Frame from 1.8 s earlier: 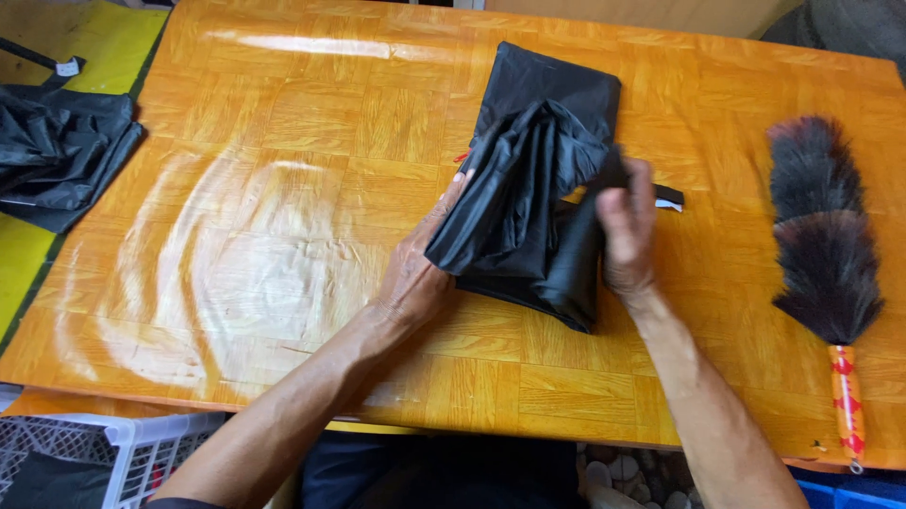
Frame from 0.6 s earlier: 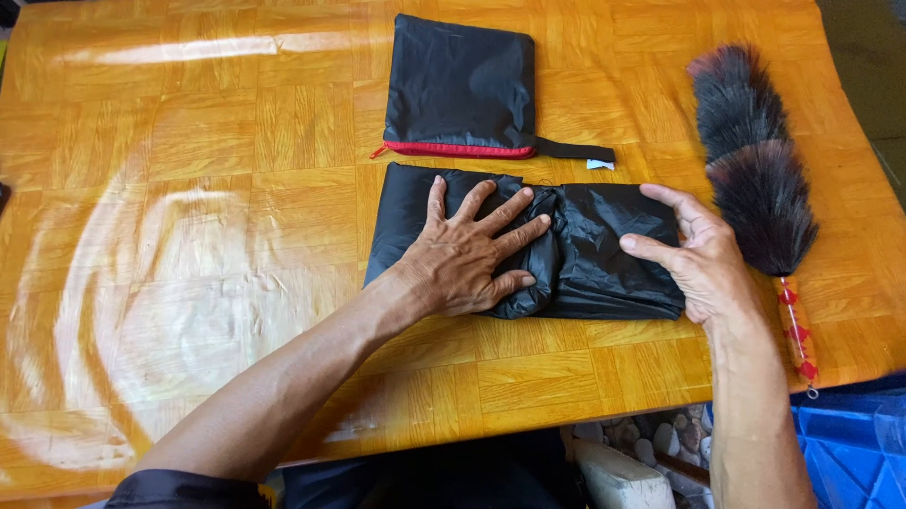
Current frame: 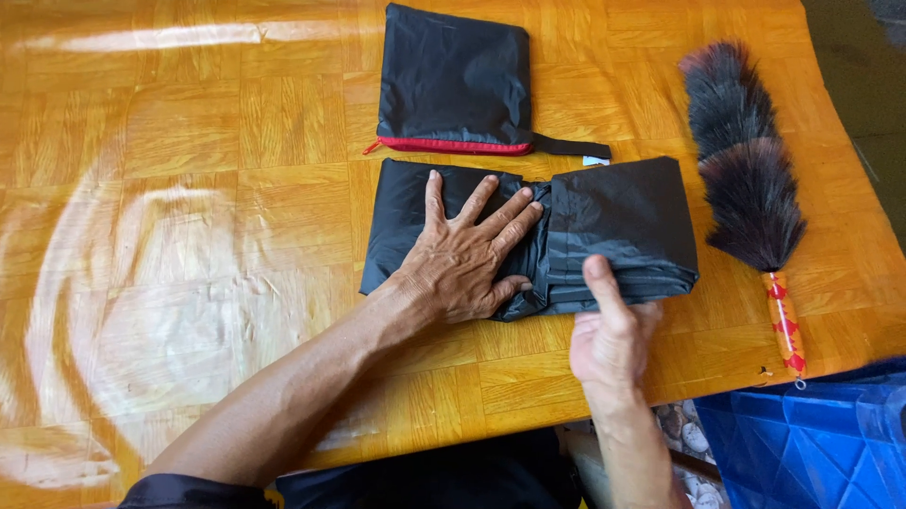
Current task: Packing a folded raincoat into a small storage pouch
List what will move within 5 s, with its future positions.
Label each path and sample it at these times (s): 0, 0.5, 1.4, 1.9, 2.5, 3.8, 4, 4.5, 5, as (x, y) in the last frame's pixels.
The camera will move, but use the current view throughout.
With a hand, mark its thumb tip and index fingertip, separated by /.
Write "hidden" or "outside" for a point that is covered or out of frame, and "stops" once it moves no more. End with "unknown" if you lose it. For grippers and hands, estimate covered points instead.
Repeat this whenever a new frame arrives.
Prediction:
folded black raincoat: (531, 238) (498, 228) (436, 245) (418, 248) (398, 246) (398, 209) (388, 213) (354, 207) (306, 176)
left hand: (527, 288)/(540, 208) (513, 287)/(517, 215) (498, 305)/(468, 276) (449, 339)/(426, 298) (422, 347)/(423, 303) (374, 226)/(342, 165) (363, 217)/(324, 160) (274, 153)/(288, 180) (197, 147)/(249, 169)
right hand: (597, 254)/(629, 234) (538, 260)/(565, 234) (477, 179)/(469, 149) (452, 181)/(449, 138) (383, 201)/(386, 158) (437, 164)/(450, 134) (406, 180)/(439, 146) (388, 178)/(404, 160) (385, 237)/(383, 131)

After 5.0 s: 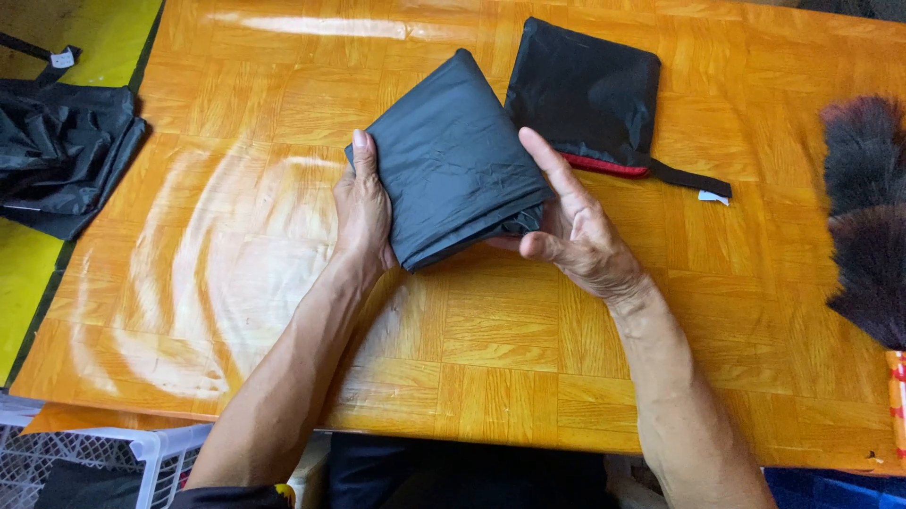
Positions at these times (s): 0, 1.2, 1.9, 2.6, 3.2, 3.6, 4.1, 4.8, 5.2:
folded black raincoat: (450, 163) (442, 157) (442, 155) (453, 161) (437, 155) (485, 184) (480, 187) (513, 234) (504, 236)
left hand: (366, 123)/(393, 150) (357, 130)/(382, 146) (355, 132)/(379, 143) (363, 145)/(381, 149) (345, 145)/(364, 148) (414, 182)/(403, 172) (408, 185)/(401, 176) (460, 257)/(422, 209) (474, 269)/(432, 214)
right hand: (519, 229)/(527, 132) (519, 198)/(537, 166) (527, 187)/(538, 165) (540, 185)/(557, 160) (544, 180)/(539, 163) (604, 165)/(557, 163) (615, 156)/(581, 181) (554, 249)/(604, 173) (519, 261)/(583, 221)

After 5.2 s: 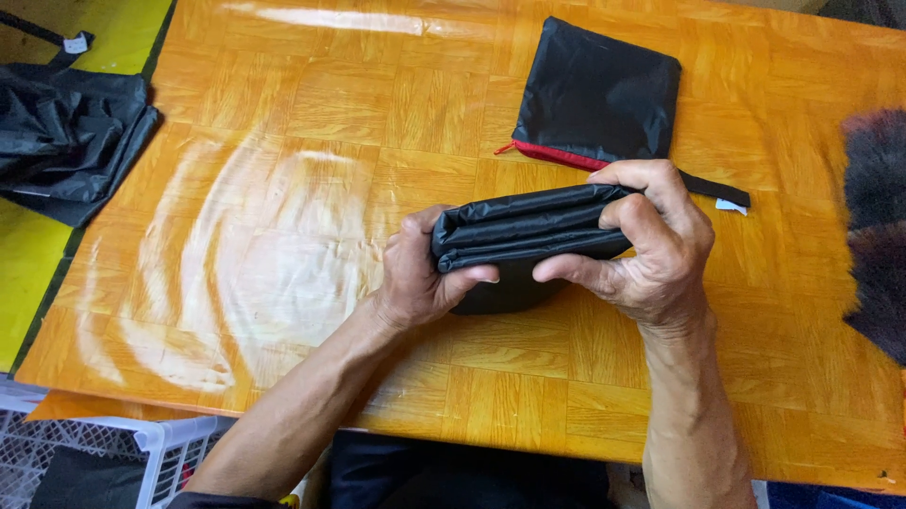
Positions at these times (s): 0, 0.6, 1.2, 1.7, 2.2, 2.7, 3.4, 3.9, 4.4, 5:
folded black raincoat: (521, 240) (516, 233) (544, 217) (509, 230) (502, 236) (510, 253) (508, 228) (520, 209) (520, 201) (523, 209)
left hand: (488, 272)/(447, 214) (492, 260)/(450, 208) (476, 239)/(447, 200) (444, 189)/(428, 178) (431, 163)/(437, 195) (445, 191)/(441, 203) (439, 163)/(439, 202) (446, 163)/(456, 164) (478, 182)/(470, 134) (533, 211)/(457, 117)
right hand: (539, 267)/(606, 229) (430, 263)/(453, 219) (403, 241)/(423, 234) (572, 159)/(562, 158) (541, 144)/(546, 162) (552, 193)/(586, 147) (462, 226)/(484, 165) (416, 290)/(454, 220) (537, 244)/(538, 168) (611, 166)/(589, 157)

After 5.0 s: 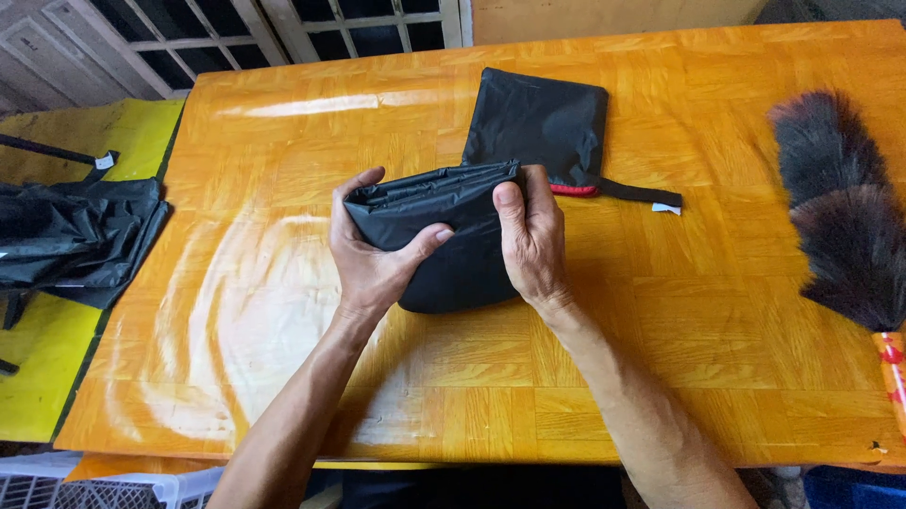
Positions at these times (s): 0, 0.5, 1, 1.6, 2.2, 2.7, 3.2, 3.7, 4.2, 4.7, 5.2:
folded black raincoat: (446, 233) (460, 248) (466, 338) (477, 255) (493, 263) (493, 268) (510, 266) (505, 261) (537, 236) (524, 243) (525, 255)
black pouch with red zipper: (538, 127) (538, 127) (538, 127) (538, 127) (538, 127) (538, 127) (538, 127) (530, 132) (499, 130) (491, 139) (484, 142)
left hand: (449, 233)/(374, 168) (425, 295)/(376, 173) (461, 238)/(473, 217) (418, 182)/(443, 191) (497, 230)/(489, 183) (504, 244)/(486, 198) (525, 237)/(502, 188) (482, 178)/(486, 174) (457, 165)/(459, 177) (470, 192)/(466, 181) (521, 168)/(524, 178)
right hand: (512, 186)/(502, 181) (546, 205)/(532, 194) (485, 246)/(454, 235) (527, 171)/(521, 187) (518, 183)/(524, 209) (506, 182)/(523, 218) (518, 195)/(528, 204) (521, 195)/(531, 203) (562, 176)/(565, 174) (538, 189)/(544, 179) (539, 194)/(551, 171)

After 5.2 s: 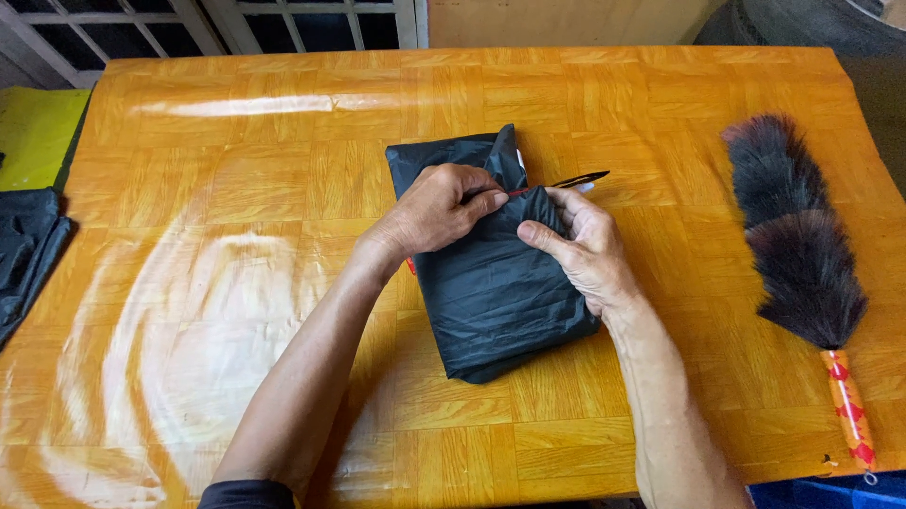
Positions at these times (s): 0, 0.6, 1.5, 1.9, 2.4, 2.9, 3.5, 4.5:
folded black raincoat: (503, 286) (505, 299) (511, 271) (512, 251) (493, 229) (489, 235) (489, 251) (486, 255)
black pouch with red zipper: (453, 158) (450, 163) (496, 158) (509, 131) (513, 100) (514, 111) (519, 129) (525, 169)
left hand: (498, 194)/(501, 203) (506, 184)/(504, 191) (447, 209)/(460, 202) (456, 184)/(443, 147) (470, 208)/(457, 158) (459, 197)/(454, 150) (460, 228)/(459, 149) (472, 238)/(466, 180)
right hand: (518, 223)/(528, 196) (508, 229)/(533, 206) (533, 207)/(556, 182) (557, 193)/(591, 169) (550, 195)/(597, 156) (550, 195)/(558, 180) (549, 227)/(607, 154) (519, 239)/(544, 203)

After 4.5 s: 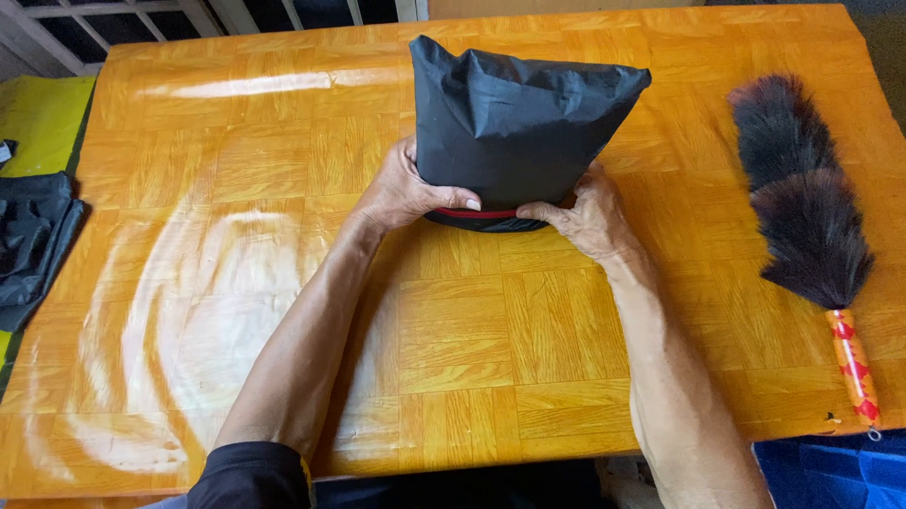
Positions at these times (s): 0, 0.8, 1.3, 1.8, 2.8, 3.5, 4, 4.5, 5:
folded black raincoat: (484, 223) (478, 226) (476, 227) (471, 195) (476, 182) (483, 185) hidden hidden hidden
black pouch with red zipper: (517, 130) (492, 132) (488, 144) (473, 135) (479, 121) (487, 127) (490, 137) (488, 170) (478, 164)
left hand: (470, 207)/(463, 149) (476, 181)/(452, 130) (475, 190)/(460, 151) (446, 128)/(406, 114) (439, 182)/(414, 166) (439, 171)/(423, 159) (433, 198)/(412, 186) (473, 185)/(424, 154) (459, 163)/(420, 136)
right hand: (516, 206)/(541, 170) (509, 164)/(550, 117) (503, 173)/(534, 144) (513, 169)/(572, 109) (506, 187)/(539, 166) (541, 183)/(553, 177) (536, 205)/(551, 183) (478, 115)/(496, 79) (460, 129)/(484, 93)

